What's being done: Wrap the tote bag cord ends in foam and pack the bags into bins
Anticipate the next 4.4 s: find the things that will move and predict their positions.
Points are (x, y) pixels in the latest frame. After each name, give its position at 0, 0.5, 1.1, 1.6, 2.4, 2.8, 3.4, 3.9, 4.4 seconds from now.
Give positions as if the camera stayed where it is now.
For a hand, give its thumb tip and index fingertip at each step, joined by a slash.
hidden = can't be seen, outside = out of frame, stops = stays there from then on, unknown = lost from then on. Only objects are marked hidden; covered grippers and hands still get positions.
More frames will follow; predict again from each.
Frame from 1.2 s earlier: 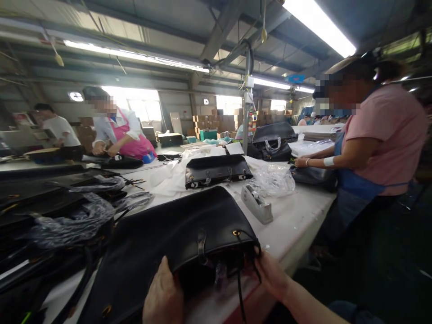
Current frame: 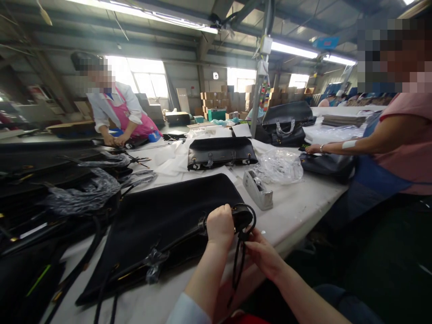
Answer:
black leather tote bag: (169, 225) (168, 224) (166, 223) (168, 219) (174, 218) (174, 212) stops
black cord with gold tips: (241, 249) (246, 250) (248, 240) (253, 253) (266, 283) (267, 285) (250, 266) (265, 271) (259, 257)
left hand: (225, 213)/(228, 212) (224, 211)/(226, 210) (222, 211)/(225, 214) (223, 218)/(223, 216) (223, 222)/(224, 218) (254, 257)/(250, 261) (230, 225)/(231, 235) (230, 248)/(229, 217) (227, 243)/(225, 220)
right hand: (245, 245)/(243, 228) (241, 237)/(243, 234) (247, 240)/(250, 246) (251, 264)/(253, 269) (274, 315)/outside (272, 295)/(271, 309) (258, 291)/(261, 310) (277, 288)/(280, 303) (277, 268)/(277, 282)

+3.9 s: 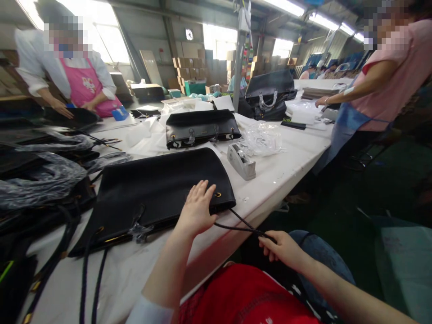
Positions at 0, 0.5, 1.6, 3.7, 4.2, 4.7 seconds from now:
black cord with gold tips: (248, 229) (243, 218) (242, 228) hidden hidden (227, 204)
left hand: (217, 215)/(214, 189) (213, 212)/(211, 193) (218, 195)/(211, 179) (209, 205)/(213, 188) (229, 164)/(239, 146) (211, 198)/(213, 182)
right hand: (258, 239)/(260, 249) (258, 224)/(258, 235) (249, 247)/(246, 251) unknown

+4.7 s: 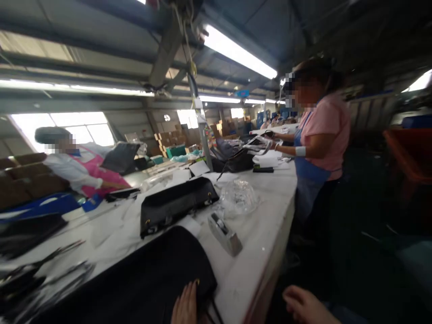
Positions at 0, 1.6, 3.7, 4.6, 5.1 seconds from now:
black cord with gold tips: (217, 312) outside outside outside outside
right hand: (277, 276)/(276, 278) outside outside unknown

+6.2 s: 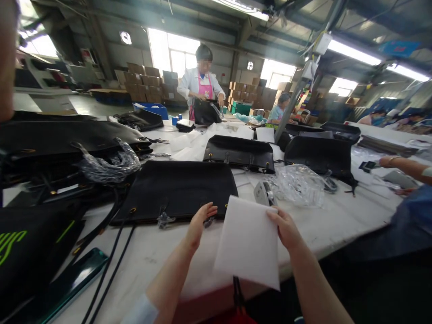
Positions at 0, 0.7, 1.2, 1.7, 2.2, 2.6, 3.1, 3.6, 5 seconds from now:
black cord with gold tips: (238, 293) (238, 293) (238, 259) (245, 253) (239, 254) (236, 256) (239, 258) (236, 263) (242, 264)
white foam sheet: (248, 241) (215, 271) (195, 284) (223, 259) (226, 255) (225, 251) (225, 253) (231, 255) hidden
left hand: (207, 209)/(216, 205) (208, 250)/(207, 246) (192, 251)/(191, 251) (220, 231)/(222, 235) (219, 231)/(225, 236) (220, 226)/(225, 227) (220, 227)/(224, 228) (227, 229)/(226, 227) unknown
right hand: (265, 211)/(263, 212) (238, 232)/(237, 238) (242, 277)/(244, 277) (245, 265)/(240, 250) (243, 272)/(236, 255) (243, 271)/(235, 260) (244, 278)/(239, 258) (243, 294)/(236, 268) (249, 282)/(244, 267)

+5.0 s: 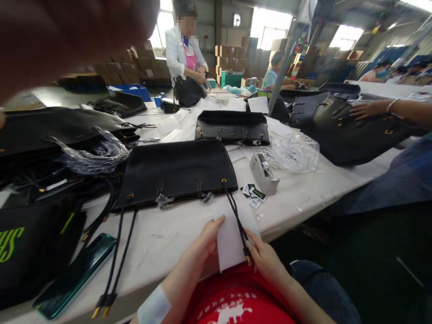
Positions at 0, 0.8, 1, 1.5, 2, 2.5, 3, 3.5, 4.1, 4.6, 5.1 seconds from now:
black cord with gold tips: (240, 229) (236, 225) (234, 229) (236, 230) (229, 219) (233, 228) (226, 231) (226, 229) (224, 228) (226, 227) (225, 234)
white foam sheet: hidden (234, 237) (234, 235) (235, 233) (235, 233) (233, 230) (227, 229) (227, 230) (226, 226) (229, 225) (228, 228)
right hand: (249, 242)/(244, 231) (248, 245)/(239, 232) (241, 251)/(234, 235) (244, 244)/(237, 234) (235, 235)/(229, 216) (245, 223)/(243, 212) (235, 209)/(240, 213) (228, 203)/(233, 208) (231, 245)/(227, 234) (225, 256)/(223, 239) (242, 214)/(246, 216)

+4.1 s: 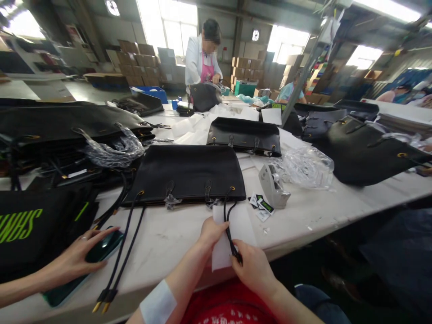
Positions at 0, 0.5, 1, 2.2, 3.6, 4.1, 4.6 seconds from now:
black cord with gold tips: (230, 238) (232, 237) (230, 244) (227, 245) (210, 233) (231, 203) (208, 233)
white foam sheet: (232, 235) (235, 235) (234, 238) (223, 237) (214, 227) (226, 217) (212, 227)
left hand: (227, 222)/(227, 221) (229, 222)/(227, 221) (229, 225)/(227, 219) (231, 223)/(227, 217) (224, 217)/(223, 215) (226, 216)/(225, 215) (230, 218)/(229, 211)
right hand: (236, 256)/(232, 243) (229, 267)/(228, 249) (249, 225)/(252, 227) (231, 212)/(236, 215) (225, 210)/(224, 213) (225, 210)/(224, 216) (230, 209)/(230, 214)

